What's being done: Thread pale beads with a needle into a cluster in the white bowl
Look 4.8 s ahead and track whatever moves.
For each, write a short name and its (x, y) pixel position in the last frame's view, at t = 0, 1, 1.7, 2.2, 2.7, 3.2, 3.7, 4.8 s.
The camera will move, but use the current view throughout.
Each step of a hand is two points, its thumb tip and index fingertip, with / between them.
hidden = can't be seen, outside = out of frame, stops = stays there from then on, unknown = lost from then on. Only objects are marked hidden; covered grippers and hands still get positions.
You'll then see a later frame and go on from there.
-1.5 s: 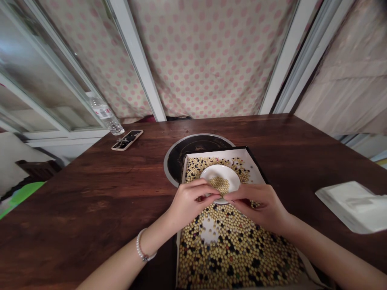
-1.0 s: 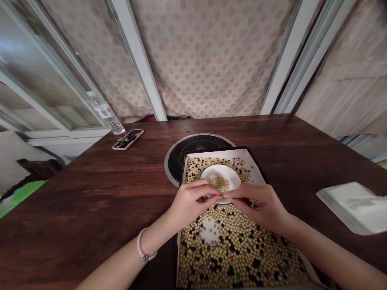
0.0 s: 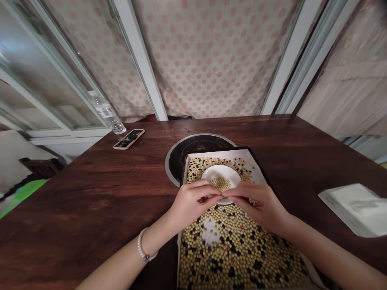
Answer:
thin metal needle: (224, 194) (225, 193) (221, 189) (220, 188) (226, 183) (226, 191) (228, 190) (225, 195)
pale yellow bead: (223, 196) (223, 195) (213, 181) (210, 182) (214, 185) (217, 191) (216, 187) (219, 193)
left hand: (220, 197)/(224, 196) (220, 196)/(225, 197) (210, 182)/(211, 180) (209, 183)/(212, 181) (213, 189)/(210, 178) (215, 193)/(212, 181) (214, 191)/(207, 181) (217, 196)/(219, 185)
right hand: (234, 200)/(226, 198) (233, 197)/(225, 197) (232, 196)/(223, 196) (233, 195)/(223, 194) (242, 187)/(235, 185) (242, 196)/(234, 191) (246, 197)/(238, 193) (238, 203)/(229, 199)

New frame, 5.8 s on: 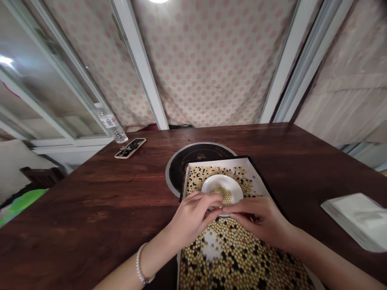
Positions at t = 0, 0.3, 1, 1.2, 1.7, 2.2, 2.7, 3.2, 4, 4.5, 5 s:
thin metal needle: (223, 210) (222, 208) (224, 207) (220, 207) (223, 207) (220, 208) (225, 203) (238, 199) (240, 198) (240, 195) (243, 194)
pale yellow bead: hidden hidden hidden hidden hidden hidden hidden hidden hidden (232, 269) (227, 214)
left hand: (220, 211)/(223, 200) (219, 210)/(223, 200) (217, 207)/(219, 200) (216, 207)/(220, 201) (215, 207)/(219, 202) (215, 206)/(219, 201) (215, 206)/(219, 199) (212, 204)/(214, 212) outside/(232, 283) (232, 268)/(237, 277) (227, 222)/(228, 219)
right hand: (236, 217)/(226, 213) (236, 217)/(225, 213) (236, 216)/(225, 212) (233, 216)/(223, 213) (234, 215)/(226, 212) (232, 216)/(223, 216) (241, 211)/(234, 207) (253, 201)/(247, 199) (252, 201)/(248, 200) (251, 199)/(247, 199) (255, 201)/(251, 198)

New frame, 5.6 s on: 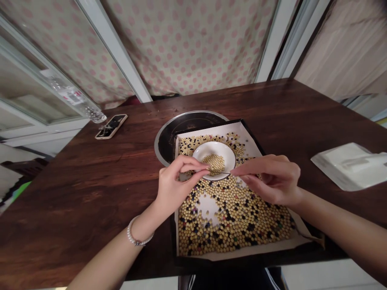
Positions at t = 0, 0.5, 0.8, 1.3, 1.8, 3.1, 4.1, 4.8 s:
thin metal needle: (223, 172) (221, 173) (220, 175) (216, 170) (217, 172) (214, 163) stops
pale yellow bead: (209, 170) (207, 170) (205, 171) (206, 171) (210, 174) (197, 160) stops
left hand: (207, 174)/(202, 170) (206, 174)/(197, 168) (205, 174)/(196, 169) (205, 175)/(195, 169) (209, 180)/(202, 175) (195, 162)/(186, 157) stops
right hand: (240, 178)/(233, 177) (242, 179)/(235, 176) (244, 182)/(237, 177) (234, 175)/(226, 173) (226, 174)/(220, 176) (231, 169)/(227, 169) stops

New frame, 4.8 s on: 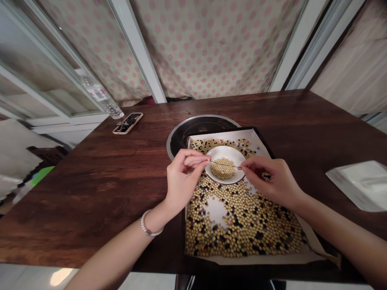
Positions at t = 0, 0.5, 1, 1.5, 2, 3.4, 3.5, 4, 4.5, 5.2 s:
thin metal needle: (227, 164) (226, 165) (227, 168) (226, 169) (226, 167) (228, 165) (228, 166) (228, 166) (228, 167) (230, 176)
pale yellow bead: (210, 160) (211, 162) (216, 169) (215, 169) (211, 165) (210, 164) (210, 164) (210, 164) (215, 168) (226, 178)
left hand: (208, 162)/(202, 157) (210, 165)/(204, 159) (214, 173)/(216, 169) (214, 173)/(210, 161) (208, 166)/(203, 157) (206, 167)/(210, 159) (206, 168)/(210, 159) (207, 168)/(209, 158) (214, 171)/(214, 160) (224, 183)/(230, 176)
right hand: (245, 171)/(242, 173) (244, 172)/(240, 172) (241, 170)/(237, 171) (239, 171)/(236, 174) (241, 169)/(238, 171) (244, 172)/(240, 172) (244, 172)/(240, 172) (244, 171)/(240, 172) (243, 171)/(238, 171) (238, 181)/(231, 181)

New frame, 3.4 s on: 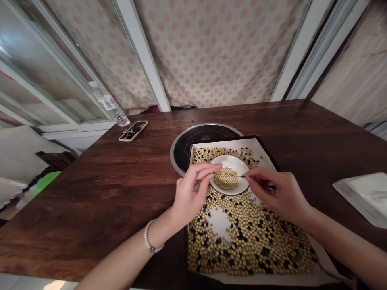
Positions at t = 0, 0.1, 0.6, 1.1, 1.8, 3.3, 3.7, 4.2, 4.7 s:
thin metal needle: (232, 175) (232, 175) (232, 175) (232, 176) (234, 186) stops
pale yellow bead: (215, 173) (215, 174) (215, 174) (220, 178) (231, 188) stops
left hand: (211, 177)/(214, 168) (211, 177)/(214, 168) (212, 178)/(214, 168) (218, 181)/(219, 170) (229, 193)/(235, 186) (225, 187)/(230, 184) (225, 186)/(230, 186) (228, 193)/(234, 187) (226, 188)/(231, 185)
right hand: (249, 182)/(244, 182) (249, 182)/(244, 182) (248, 181)/(244, 182) (248, 181)/(243, 180) (243, 191)/(236, 191) (244, 182)/(239, 184) (246, 183)/(240, 183) (242, 191)/(235, 190) (244, 187)/(238, 188)

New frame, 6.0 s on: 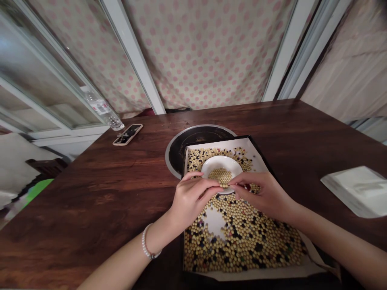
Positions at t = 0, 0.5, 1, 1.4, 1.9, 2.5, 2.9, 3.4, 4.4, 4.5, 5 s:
pale yellow bead: (224, 187) (224, 187) (224, 188) (224, 189) (221, 186) (221, 186) (220, 186) (218, 185) (217, 181) stops
left hand: (220, 190)/(222, 188) (219, 190)/(221, 189) (219, 192)/(223, 190) (219, 192)/(224, 191) (217, 187)/(220, 188) (222, 191)/(225, 179) (220, 188)/(224, 187) (217, 185)/(222, 183) (217, 183)/(221, 182) stops
right hand: (234, 187)/(229, 191) (233, 188)/(230, 193) (234, 187)/(232, 194) (234, 187)/(234, 196) (236, 182)/(235, 188) (237, 184)/(232, 189) (234, 185)/(231, 190) (237, 179)/(237, 182) (235, 177)/(237, 180) stops

